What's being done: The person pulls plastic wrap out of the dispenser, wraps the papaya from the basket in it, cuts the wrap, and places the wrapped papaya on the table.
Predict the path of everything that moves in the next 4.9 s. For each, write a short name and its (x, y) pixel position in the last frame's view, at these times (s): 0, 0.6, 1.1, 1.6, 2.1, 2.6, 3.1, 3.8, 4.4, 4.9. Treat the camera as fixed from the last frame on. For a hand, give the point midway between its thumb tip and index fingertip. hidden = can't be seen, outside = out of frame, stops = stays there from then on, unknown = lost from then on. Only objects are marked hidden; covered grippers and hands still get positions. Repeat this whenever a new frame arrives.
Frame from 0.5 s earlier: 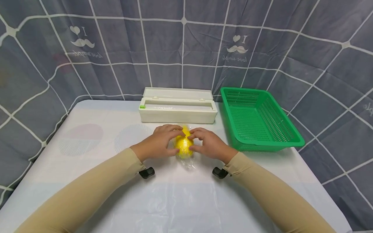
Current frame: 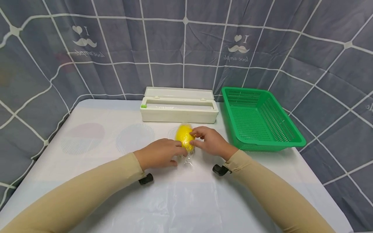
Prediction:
left hand: (178, 162) (176, 158) (177, 158) (179, 153) (177, 143) (178, 145) (177, 141) (179, 139) (178, 143) (178, 142)
right hand: (188, 140) (188, 139) (187, 139) (187, 139) (184, 149) (184, 145) (186, 140) (184, 140) stops

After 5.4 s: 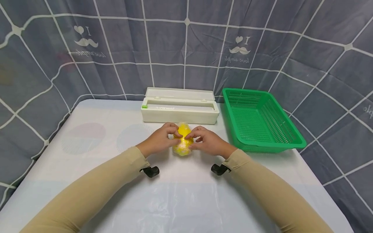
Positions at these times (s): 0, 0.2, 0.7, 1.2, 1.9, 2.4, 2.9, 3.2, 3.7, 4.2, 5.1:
left hand: (179, 141) (179, 141) (179, 135) (177, 135) (178, 134) (179, 135) (177, 133) (178, 135) (178, 135) (174, 138) (174, 139)
right hand: (185, 144) (185, 145) (184, 139) (180, 139) (179, 138) (182, 134) (182, 136) (187, 136) stops

